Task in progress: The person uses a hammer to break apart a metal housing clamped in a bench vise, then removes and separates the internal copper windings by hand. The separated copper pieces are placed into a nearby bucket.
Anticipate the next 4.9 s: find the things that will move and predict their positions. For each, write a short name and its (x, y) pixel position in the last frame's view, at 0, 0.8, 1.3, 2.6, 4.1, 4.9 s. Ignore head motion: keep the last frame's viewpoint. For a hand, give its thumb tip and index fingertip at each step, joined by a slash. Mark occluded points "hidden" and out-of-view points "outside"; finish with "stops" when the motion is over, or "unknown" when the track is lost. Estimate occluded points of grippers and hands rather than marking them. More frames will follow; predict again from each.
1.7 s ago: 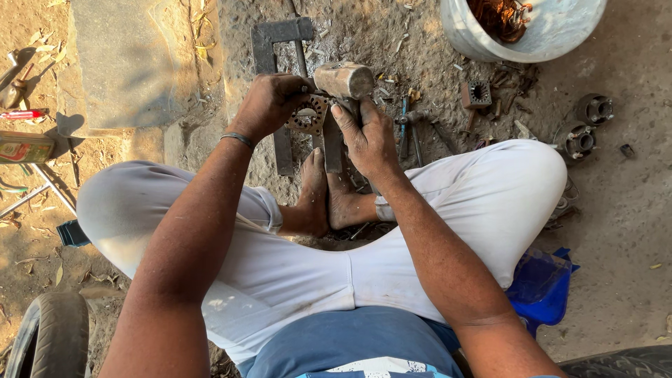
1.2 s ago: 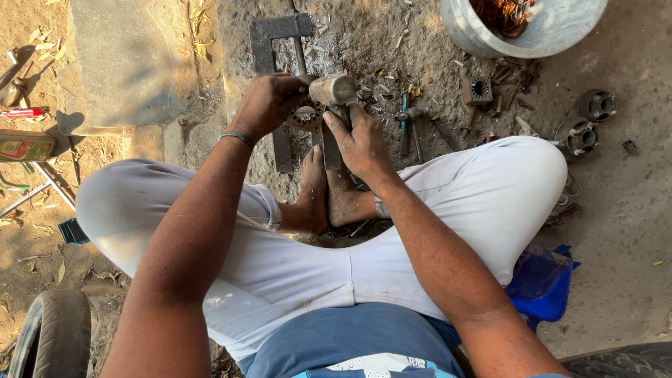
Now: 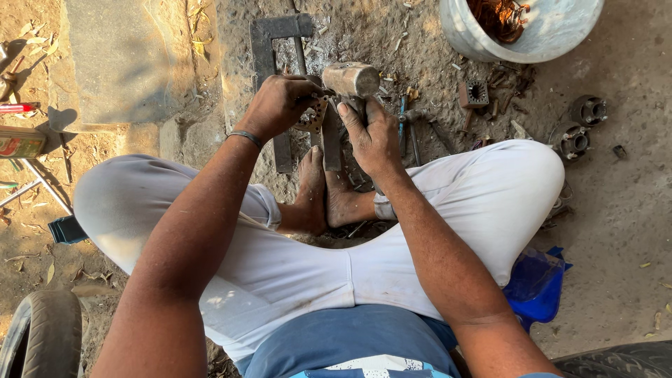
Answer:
steel-handled sledge hammer: (354, 93) (359, 92) (343, 104) (338, 105) (342, 103) (346, 103)
left hand: (316, 96)/(319, 95) (321, 101)/(324, 97) (321, 102)/(324, 95) (322, 107)/(326, 97) (325, 112)/(326, 100) (328, 112)/(328, 102)
right hand: (344, 108)/(348, 112) (348, 105)/(353, 112) (336, 124)/(341, 113) (331, 122)/(349, 123) (337, 120)/(346, 118) (338, 118)/(347, 128)

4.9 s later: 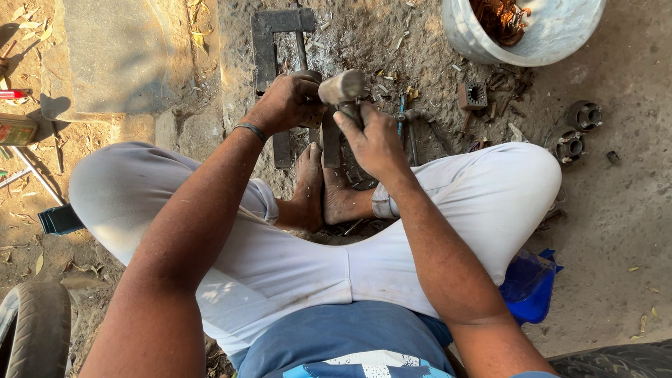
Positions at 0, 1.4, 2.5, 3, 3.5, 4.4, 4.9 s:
steel-handled sledge hammer: (346, 100) (359, 92) (332, 104) (354, 95) (326, 101) (384, 85) (373, 89)
left hand: (327, 108)/(328, 99) (322, 90)/(315, 91) (315, 107)/(315, 96) (316, 94)/(316, 91) (310, 107)/(310, 97) (318, 105)/(314, 103) (311, 84)/(312, 90)
right hand: (338, 115)/(347, 125) (349, 106)/(354, 114) (324, 120)/(339, 118) (344, 108)/(356, 117) (320, 120)/(334, 118) (371, 91)/(370, 109) (360, 95)/(361, 113)

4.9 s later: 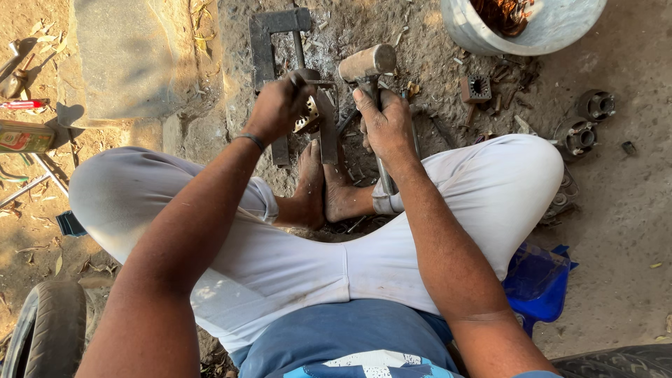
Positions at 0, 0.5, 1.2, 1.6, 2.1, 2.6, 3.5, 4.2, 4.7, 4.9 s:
steel-handled sledge hammer: (370, 84) (379, 90) (353, 133) (349, 160) (340, 177) (341, 165) (346, 155) stops
square slotted metal stator core: (304, 116) (296, 124) (296, 124) (296, 124) hidden hidden (427, 102) (447, 105) stops
thin metal punch: (317, 82) (270, 55) hidden hidden hidden hidden hidden hidden hidden hidden
left hand: (310, 82)/(311, 88) (278, 64)/(272, 74) (268, 173)/(270, 174) (275, 143)/(271, 143) (304, 134)/(311, 131) (254, 149)/(249, 152) (305, 127)/(306, 120) (306, 126)/(296, 99) (311, 122)/(306, 105) (311, 148)/(313, 131)
right hand: (356, 91)/(359, 109) (369, 96)/(368, 112) (365, 155)/(363, 137) (349, 158)/(357, 147) (342, 155)/(343, 149) (326, 127)/(329, 120) (468, 101)/(440, 96) (435, 67)/(428, 70) (420, 56)/(416, 61) (418, 52)/(413, 57)

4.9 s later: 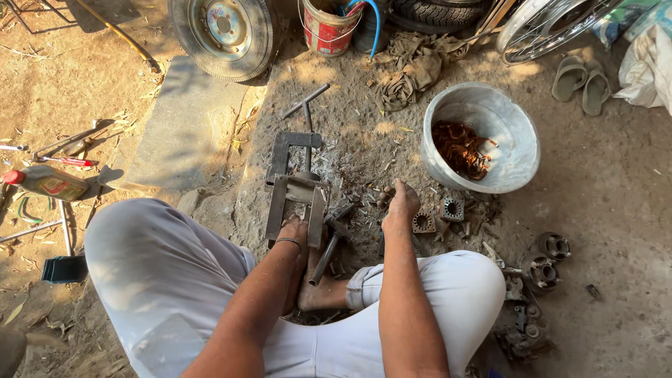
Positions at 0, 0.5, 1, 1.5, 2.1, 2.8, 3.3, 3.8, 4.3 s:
copper winding bundle with pale insulation sleeves: hidden hidden (340, 201) (358, 186) (326, 184) (331, 186) (331, 187) (315, 193) (320, 198)
left hand: (302, 241)/(307, 227) (302, 277)/(309, 265) (334, 223)/(342, 195) (347, 185)/(338, 173) (308, 165)/(331, 171) (329, 210)/(336, 169) (331, 215)/(331, 169) (316, 209)/(313, 178) (317, 204)/(314, 192)
right hand: (400, 177)/(396, 180) (413, 168)/(408, 171) (344, 200)/(346, 190) (357, 191)/(364, 185) (332, 202)/(341, 190) (339, 199)/(346, 183) (341, 195)/(345, 186) (330, 242)/(346, 242) (327, 256)/(344, 249)

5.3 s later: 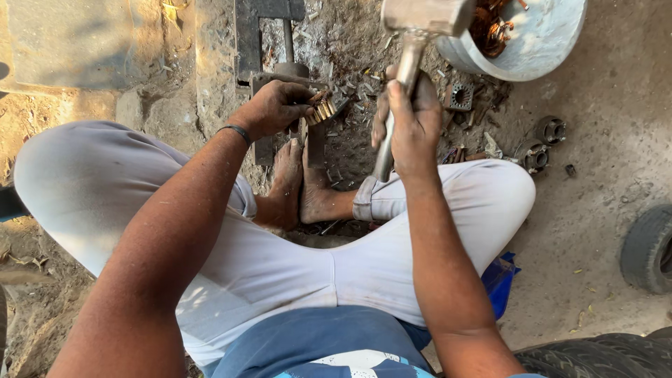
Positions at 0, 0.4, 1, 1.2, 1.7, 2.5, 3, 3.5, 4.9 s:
steel-handled sledge hammer: (416, 44) (379, 89) (385, 95) (385, 93) (387, 89) (349, 93) (329, 103) (363, 98) (376, 78)
left hand: (311, 111)/(315, 105) (311, 114)/(316, 109) (309, 110)/(311, 106) (307, 112)/(305, 101) (305, 115)/(304, 101) (309, 111)/(308, 100) (305, 116)/(309, 97) (302, 114)/(303, 99) (308, 107)/(308, 98)
right hand: (391, 91)/(384, 86) (363, 125)/(364, 136) (366, 129)/(368, 135) (364, 127)/(369, 133) (365, 133)/(373, 115) (337, 124)/(345, 130) (329, 136)/(338, 139) (344, 126)/(345, 133) (361, 108)/(359, 127)

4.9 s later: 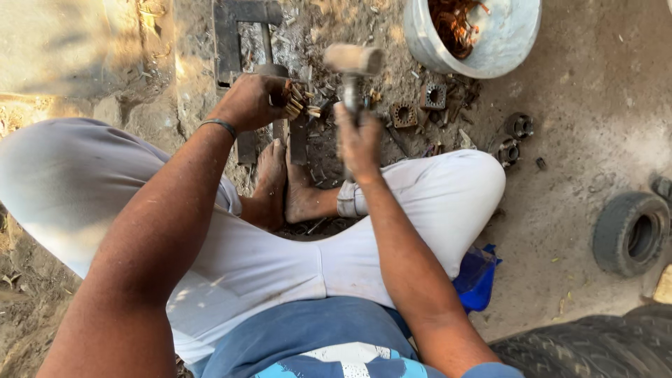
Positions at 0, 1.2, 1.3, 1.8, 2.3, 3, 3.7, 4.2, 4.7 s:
steel-handled sledge hammer: (353, 77) (353, 90) (320, 106) (325, 87) (348, 81) (316, 101) (342, 85) (326, 88) (289, 164)
left hand: (289, 109)/(289, 101) (285, 105)/(283, 97) (284, 106)/(284, 98) (272, 108)/(274, 110) (273, 107)/(273, 112) (278, 109)/(278, 110) (276, 109)/(275, 107) (280, 112)/(276, 107) (281, 99)/(286, 83)
right hand: (340, 108)/(340, 126) (338, 118)/(342, 132) (316, 132)/(328, 140) (316, 113)/(317, 121) (333, 116)/(335, 116) (309, 126)/(322, 132) (331, 113)/(336, 128) (315, 121)/(319, 124) (304, 169)/(306, 174)

